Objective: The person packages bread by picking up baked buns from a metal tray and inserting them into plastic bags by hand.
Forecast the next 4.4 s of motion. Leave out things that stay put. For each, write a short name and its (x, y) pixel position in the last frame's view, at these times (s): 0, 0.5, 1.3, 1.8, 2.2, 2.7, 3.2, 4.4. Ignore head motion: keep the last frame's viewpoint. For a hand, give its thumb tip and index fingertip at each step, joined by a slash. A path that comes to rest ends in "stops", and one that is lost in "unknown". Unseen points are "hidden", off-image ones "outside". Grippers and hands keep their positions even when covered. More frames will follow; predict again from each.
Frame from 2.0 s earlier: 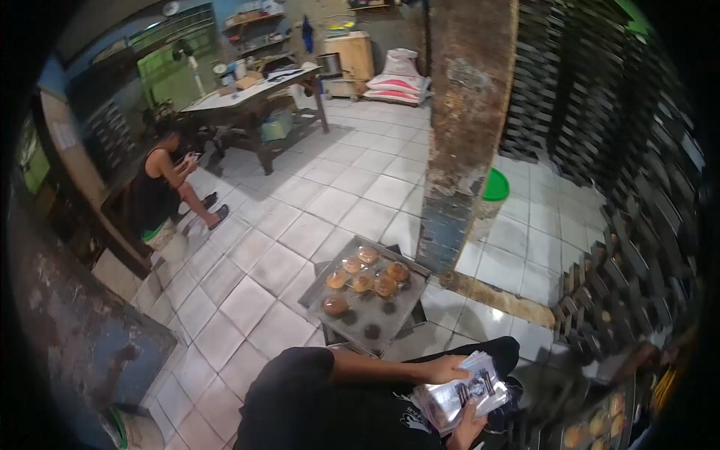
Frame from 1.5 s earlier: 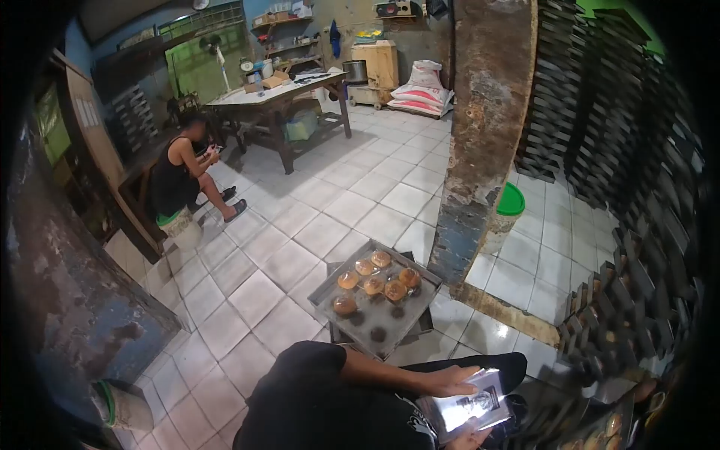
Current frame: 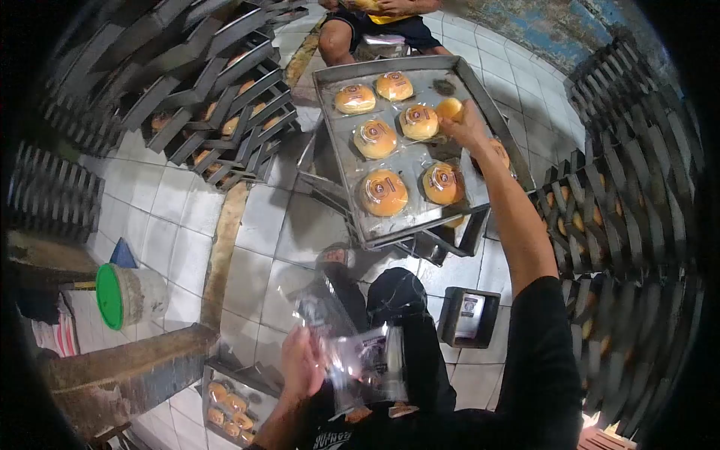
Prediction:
stack of clear plastic bags: (369, 366) (369, 366) (369, 366) (369, 366) (369, 366) (369, 366) (374, 376) (365, 398)
round golden bun: (449, 110) (342, 384) (287, 345) (279, 348) (321, 364) (326, 343) (469, 163) hidden
round golden bun: (453, 222) (453, 222) (453, 222) (453, 222) (453, 222) (453, 222) (453, 222) (386, 309)
clear printed plastic bag: (315, 306) (322, 287) (302, 327) (288, 340) (324, 348) (328, 342) (469, 163) hidden
left hand: (296, 331)/(313, 327) (300, 278)/(310, 272) (272, 322)/(301, 299) (244, 334)/(281, 316) (286, 334)/(305, 330) (297, 339)/(305, 335) (356, 384)/(360, 369) (310, 275)/(317, 275)
right hand: (439, 117)/(457, 106) (374, 362)/(360, 366) (324, 364)/(302, 352) (332, 395)/(335, 388) (337, 342)/(344, 338) (359, 344)/(359, 356) (401, 363)/(409, 333) (378, 360)/(390, 313)

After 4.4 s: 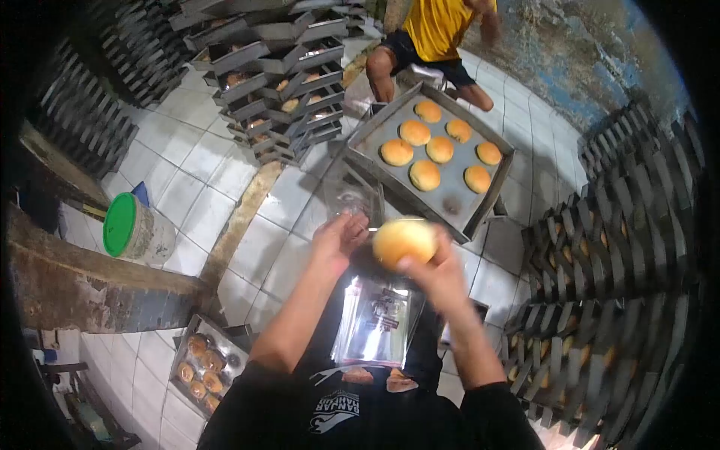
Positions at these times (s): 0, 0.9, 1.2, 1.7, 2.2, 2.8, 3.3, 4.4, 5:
round golden bun: (405, 243) (346, 222) (352, 229) (351, 264) (352, 256) (446, 196) stops
round golden bun: (424, 174) (424, 174) (424, 174) (424, 174) (424, 174) (424, 174) (424, 174) (388, 251) (345, 219)
clear printed plastic bag: (351, 200) (352, 229) (353, 238) (351, 259) (352, 255) (447, 197) stops
clear printed plastic bag: hidden hidden hidden hidden hidden hidden (361, 250) (353, 205) (349, 221)
left hand: (346, 214)/(351, 218) (335, 223)/(348, 211) (308, 218)/(350, 214) (326, 242)/(341, 237) (315, 259)/(319, 269) (363, 320)/(372, 301) (361, 277)/(368, 278) (356, 220)/(369, 223) (334, 221)/(350, 213)
right hand: (400, 263)/(413, 231) (364, 262)/(355, 242) (345, 303)/(350, 298) (370, 254)/(369, 247) (382, 256)/(386, 273) (439, 278)/(451, 253) (475, 204)/(478, 201) (396, 271)/(395, 258) (355, 261)/(343, 233)

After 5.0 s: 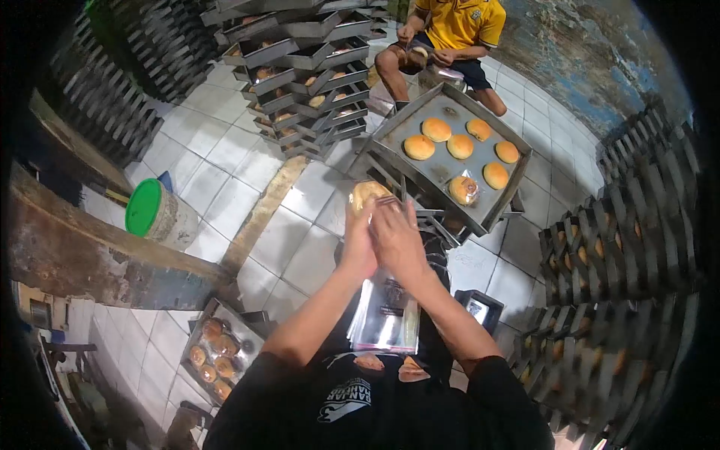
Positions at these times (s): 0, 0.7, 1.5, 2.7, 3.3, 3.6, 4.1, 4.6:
stack of clear plastic bags: (385, 316) (385, 316) (385, 316) (390, 302) (389, 311) stops
round golden bun: (369, 200) (360, 212) (373, 238) (442, 170) stops
round golden bun: (420, 147) (420, 147) (420, 147) (420, 147) (420, 147) (413, 142) (410, 150) (379, 228)
clear printed plastic bag: (372, 206) (362, 223) (374, 225) (441, 169) stops
clear printed plastic bag: hidden hidden hidden hidden (367, 225) (365, 229) (336, 192) (373, 211)
left hand: (359, 200)/(375, 195) (327, 199)/(356, 196) (339, 203)/(347, 212) (380, 307)/(391, 292) (369, 231)/(380, 236) (370, 233)/(379, 234) (335, 196)/(343, 201) (363, 208)/(381, 207)
right hand: (377, 238)/(368, 211) (364, 290)/(378, 284) (403, 200)/(405, 219) (430, 311)/(427, 284) (454, 151)/(462, 148) (416, 137)/(431, 145) (417, 165)/(415, 151) (381, 258)/(378, 235)

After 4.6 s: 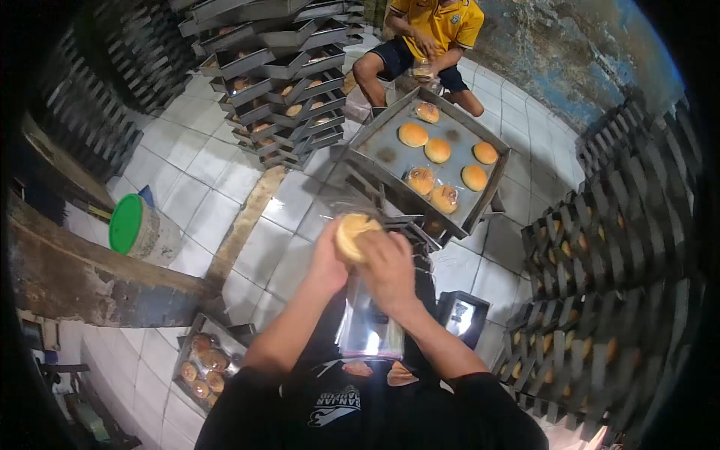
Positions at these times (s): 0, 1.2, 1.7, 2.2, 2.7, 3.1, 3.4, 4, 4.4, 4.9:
round golden bun: (358, 237) (334, 229) (361, 260) (355, 248) (391, 182) (380, 149) stops
round golden bun: (474, 178) (474, 178) (474, 178) (474, 178) (474, 178) (474, 178) (474, 178) (464, 175) (390, 248) (348, 224)
clear printed plastic bag: (352, 219) (339, 236) (364, 255) (354, 239) (390, 183) (380, 148) stops
clear printed plastic bag: hidden hidden hidden hidden hidden hidden (354, 269) (336, 225) (367, 214) (353, 231)
left hand: (342, 218)/(359, 216) (302, 216)/(328, 212) (336, 228)/(350, 233) (315, 223)/(321, 234) (347, 222)/(347, 209) (364, 314)/(376, 298) (361, 271)/(365, 275) (342, 222)/(351, 226) (356, 209)/(372, 213) (337, 234)/(352, 225)
right hand: (362, 267)/(358, 245) (343, 312)/(352, 306) (374, 229)/(376, 234) (378, 213)/(385, 236) (399, 214)/(402, 207) (400, 305)/(397, 288) (455, 186)/(457, 184) (458, 180)/(465, 171) (392, 267)/(391, 250) (354, 258)/(346, 235)

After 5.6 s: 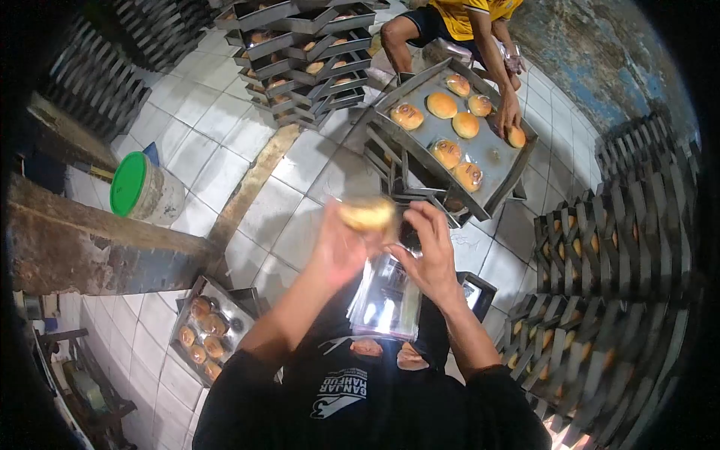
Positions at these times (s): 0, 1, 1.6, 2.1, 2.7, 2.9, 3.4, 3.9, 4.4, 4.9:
stack of clear plastic bags: (387, 298) (387, 298) (391, 291) (394, 282) (388, 290) stops
round golden bun: (367, 214) (407, 203) (501, 152) stops
round golden bun: (466, 125) (466, 125) (466, 125) (465, 126) (490, 148) (449, 190) (389, 226) (359, 179) (333, 183) (382, 230)
clear printed plastic bag: (367, 218) (404, 205) (501, 152) stops
clear printed plastic bag: hidden hidden hidden (387, 288) (343, 264) (312, 193) (393, 193) (365, 184) (337, 192) (382, 223)
left hand: (334, 192)/(369, 194) (369, 209)/(373, 200) (387, 298)/(396, 284) (379, 279)/(359, 272) (324, 264)/(330, 272) (307, 212)/(316, 218) (369, 193)/(387, 200) (343, 183)/(359, 172) (303, 174)/(342, 167) (356, 190)/(366, 201)
right hand: (386, 257)/(395, 242) (438, 223)/(430, 227) (435, 292)/(433, 282) (461, 110)/(468, 111) (497, 146)/(495, 140) (469, 194)/(450, 175) (394, 243)/(397, 236) (370, 227)/(360, 200) (373, 252)/(382, 246) (401, 195)/(402, 201)

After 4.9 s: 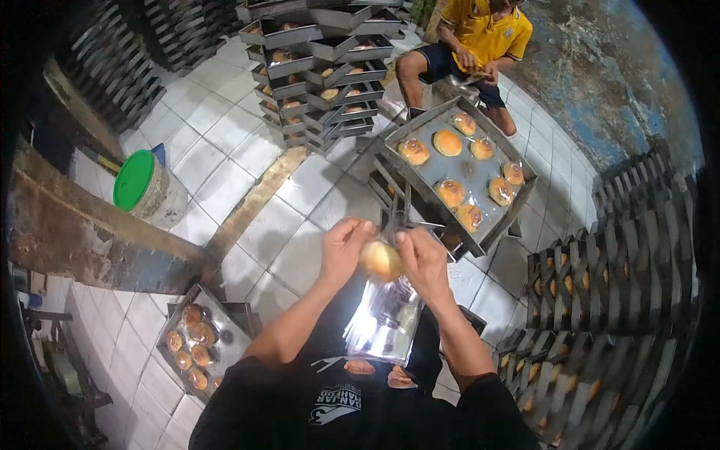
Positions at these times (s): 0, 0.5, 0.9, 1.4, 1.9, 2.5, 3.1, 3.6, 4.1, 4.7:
round golden bun: (381, 260) (379, 251) (452, 152) stops
round golden bun: hidden hidden hidden hidden hidden (495, 211) (508, 220) (401, 250) (370, 226) (365, 214)
clear printed plastic bag: (381, 253) (378, 253) (452, 152) stops
clear printed plastic bag: hidden hidden hidden (403, 303) (368, 227) (371, 223) (381, 204) (397, 215) (373, 231) (365, 224)
metal baking tray: (461, 173) (461, 173) (461, 173) (461, 173) (456, 174) (446, 154) stops
left hand: (364, 221)/(372, 231) (353, 242)/(356, 248) (381, 301)/(387, 289) (389, 324)/(394, 317) (367, 250)/(373, 251) (372, 244)/(375, 240) (374, 221)/(379, 225) (381, 224)/(398, 229) (355, 238)/(373, 234) (330, 195)/(369, 196)
right hand: (406, 229)/(406, 234) (409, 259)/(405, 271) (442, 271)/(454, 250) (438, 313)/(438, 304) (503, 202)/(521, 197) (502, 206)/(503, 210) (512, 226)/(510, 213) (405, 276)/(408, 256) (362, 269)/(359, 236) (355, 336)/(357, 329)

